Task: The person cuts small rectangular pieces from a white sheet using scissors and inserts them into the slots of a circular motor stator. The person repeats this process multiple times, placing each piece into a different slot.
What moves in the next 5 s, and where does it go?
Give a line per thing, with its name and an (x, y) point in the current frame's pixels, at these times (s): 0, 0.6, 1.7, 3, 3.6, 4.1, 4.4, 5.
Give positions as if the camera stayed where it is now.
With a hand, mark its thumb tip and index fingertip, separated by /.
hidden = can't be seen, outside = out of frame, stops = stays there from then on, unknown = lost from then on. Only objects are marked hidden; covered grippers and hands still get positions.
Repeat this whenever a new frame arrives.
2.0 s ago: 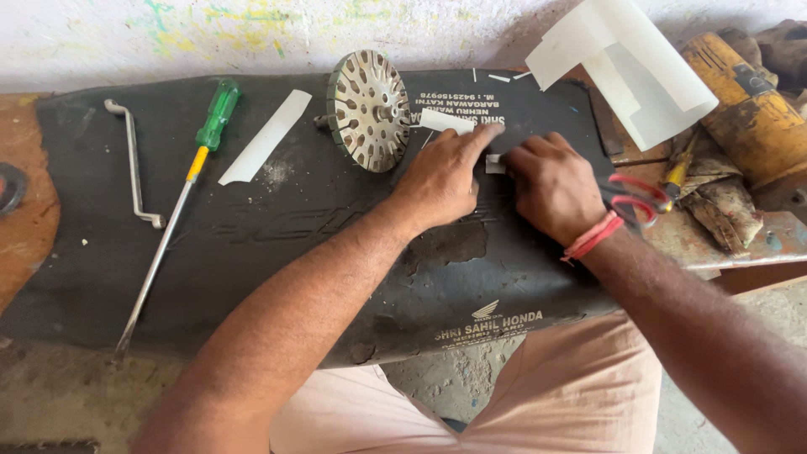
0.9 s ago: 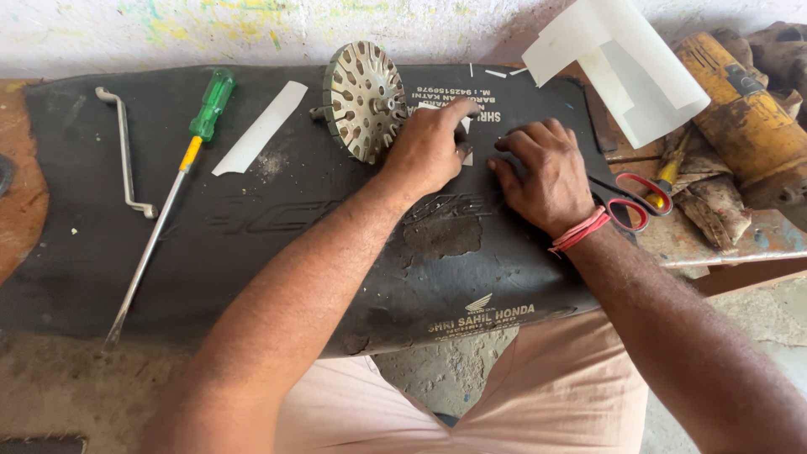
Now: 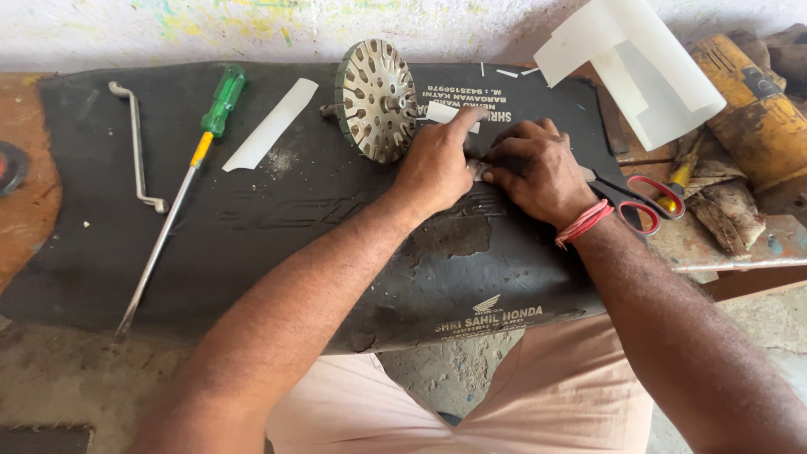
red-handled scissors: (608, 188) (603, 186) (617, 187) (596, 181) (594, 164) (593, 170) stops
small white insulation piece: (478, 169) (482, 172) (482, 168) (482, 161) (481, 161) (483, 160) (483, 156) (479, 151)
left hand: (475, 165)/(481, 110) (468, 172)/(491, 135) (476, 167)/(476, 145) (476, 199)/(466, 172) (476, 205)/(470, 171) (477, 203)/(469, 173) (479, 206)/(467, 172) (477, 190)/(467, 161)
right hand: (486, 178)/(490, 160) (492, 181)/(487, 165) (541, 151)/(533, 141) (494, 163)/(506, 160) (486, 158)/(496, 150) (492, 151)/(502, 144) (496, 145)/(504, 138) (501, 172)/(488, 156)

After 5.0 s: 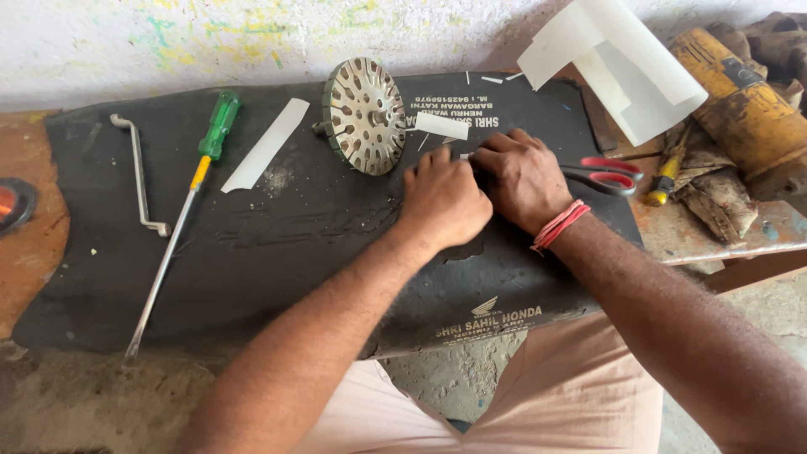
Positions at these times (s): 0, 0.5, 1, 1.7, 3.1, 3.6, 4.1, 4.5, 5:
red-handled scissors: (575, 172) (576, 178) (578, 193) (577, 199) (572, 188) (567, 186) (573, 184) (569, 183) (566, 185)
small white insulation piece: (467, 158) (466, 163) (466, 168) (460, 169) (460, 152) (478, 157) (322, 64) (326, 104) (332, 102)
left hand: (467, 196)/(456, 168) (444, 177)/(468, 124) (446, 174)/(460, 138) (451, 174)/(465, 151) (460, 161)/(473, 131) (477, 159)/(490, 137) (314, 63)/(308, 52) (320, 103)/(311, 95) (327, 105)/(317, 110)
right hand: (489, 177)/(475, 162) (496, 187)/(478, 168) (497, 201)/(479, 188) (493, 196)/(489, 180) (488, 188)/(494, 178) (484, 183)/(485, 164) (488, 183)/(494, 172) stops

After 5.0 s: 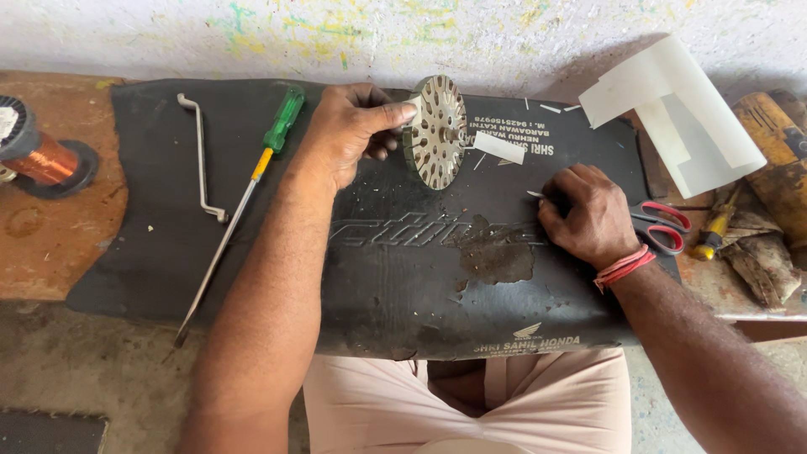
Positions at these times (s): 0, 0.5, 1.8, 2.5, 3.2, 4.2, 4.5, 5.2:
red-handled scissors: (632, 219) (634, 221) (657, 220) (644, 215) (641, 214) (653, 214) (669, 220) (672, 223)
small white insulation piece: (414, 108) (413, 113) (549, 200) (533, 204) (533, 206) (539, 206) (539, 206) (541, 198)
left hand: (409, 110)/(396, 114) (407, 109)/(399, 116) (548, 205)/(540, 189) (529, 202)/(543, 149) (521, 199)/(533, 175) (519, 207)/(534, 189) (531, 214)/(535, 190) (541, 213)/(548, 157)
right hand: (546, 204)/(553, 196) (548, 204)/(555, 197) (587, 184)/(588, 174) (544, 207)/(543, 196) (549, 208)/(542, 200) (570, 217)/(555, 192) (589, 200)/(589, 173) (571, 191)/(578, 178)

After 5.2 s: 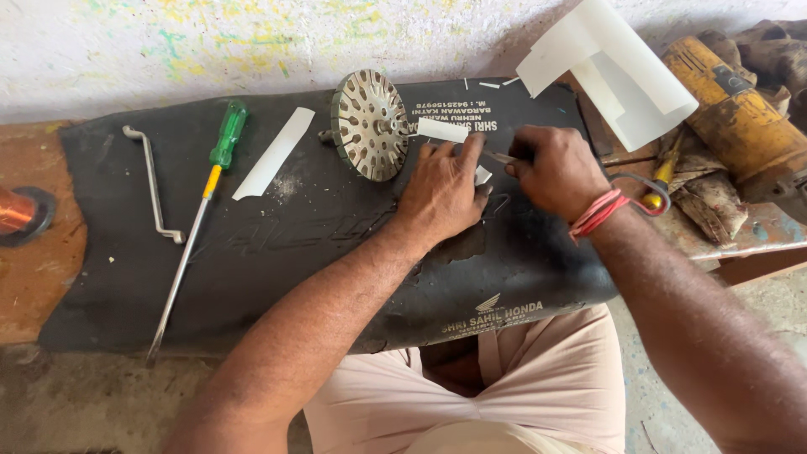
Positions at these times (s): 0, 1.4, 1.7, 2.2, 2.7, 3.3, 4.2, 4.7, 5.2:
red-handled scissors: (605, 183) (598, 205) (597, 197) (575, 176) (580, 176) (591, 201) (582, 191) (542, 172) (542, 172)
small white insulation piece: (482, 175) (484, 171) (475, 168) (476, 170) (475, 168) (473, 168) (477, 174) (469, 120) (467, 135)
left hand: (485, 190)/(481, 135) (477, 184)/(476, 139) (480, 173)/(474, 140) (456, 174)/(470, 118) (452, 182)/(463, 124) (450, 182)/(461, 128) (463, 167)/(472, 125) (468, 130)/(464, 129) (460, 136)/(456, 134)
right hand: (509, 164)/(513, 151) (502, 164)/(511, 160) (514, 158)/(513, 152) (503, 185)/(479, 166) (503, 187)/(484, 174) (508, 197)/(487, 185) (488, 177)/(484, 156) (482, 128)/(486, 122) (485, 136)/(488, 121)

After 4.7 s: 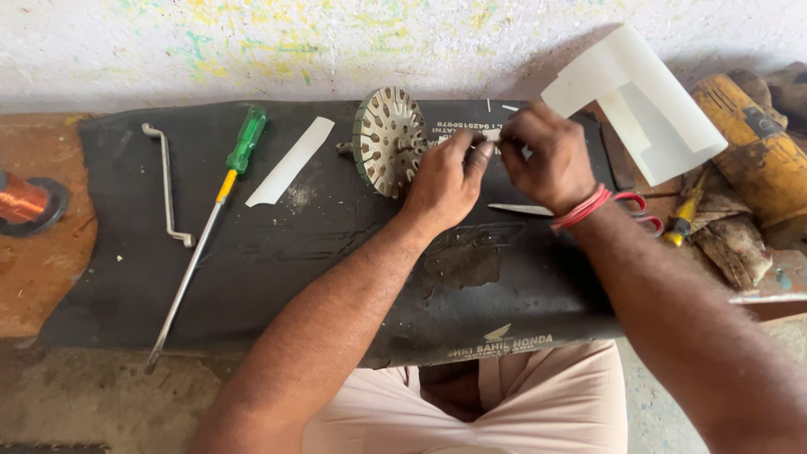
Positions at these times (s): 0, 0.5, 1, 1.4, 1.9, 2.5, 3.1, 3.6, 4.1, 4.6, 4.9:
small white insulation piece: (490, 136) (486, 150) (490, 158) (493, 165) (495, 169) (487, 160) (484, 158) (499, 148) (493, 155) (490, 157) (461, 148)
circular slotted motor stator: (390, 141) (390, 141) (390, 141) (390, 141) (390, 141) (390, 141) (390, 141) (390, 141) (390, 141) (413, 158) (417, 160)
left hand: (488, 146)/(484, 145) (480, 151)/(475, 148) (481, 159)/(479, 151) (484, 165)/(481, 160) (488, 172)/(482, 169) (477, 160)/(470, 160) (478, 161)/(473, 160) (453, 112)/(457, 104) (404, 65)/(402, 42) (422, 113)/(438, 99) (427, 113)/(441, 104)
right hand: (503, 145)/(508, 139) (506, 153)/(509, 138) (499, 163)/(500, 151) (497, 167)/(508, 165) (503, 170)/(512, 163) (489, 175)/(492, 149) (486, 173)/(487, 157) (502, 160)/(506, 147) (496, 162)/(501, 149) (494, 166)/(499, 153) (465, 161)/(469, 145)

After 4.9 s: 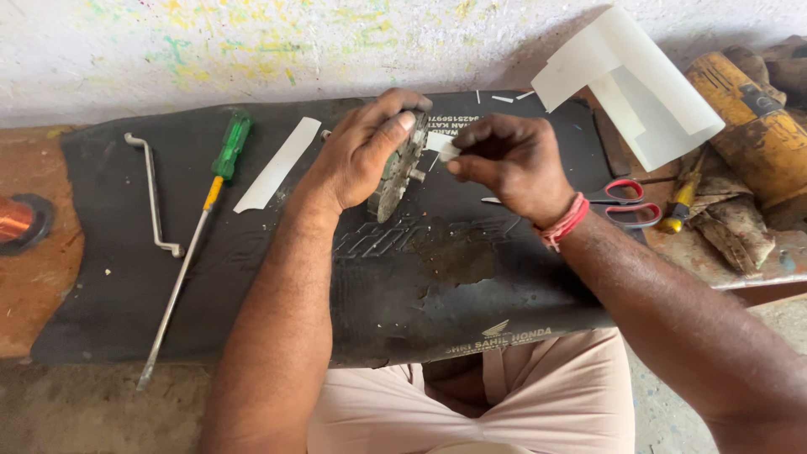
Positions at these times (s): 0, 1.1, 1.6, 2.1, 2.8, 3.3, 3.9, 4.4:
small white insulation piece: (448, 153) (409, 165) (407, 164) (406, 161) (406, 159) (407, 159) hidden hidden
circular slotted motor stator: (400, 168) (393, 170) (389, 172) (389, 172) (393, 169) (397, 170) (409, 155) (414, 147)
left hand: (408, 120)/(425, 109) (412, 121)/(407, 117) (407, 122)/(404, 117) (405, 121)/(404, 117) (405, 119)/(404, 116) (415, 111)/(408, 120) (406, 110)/(375, 32) (372, 94)/(359, 34)
right hand: (452, 166)/(456, 149) (414, 160)/(418, 156) (408, 178)/(411, 161) (403, 177)/(419, 160) (410, 167)/(420, 160) (407, 168)/(417, 157) (420, 223)/(406, 93) (397, 225)/(412, 96)

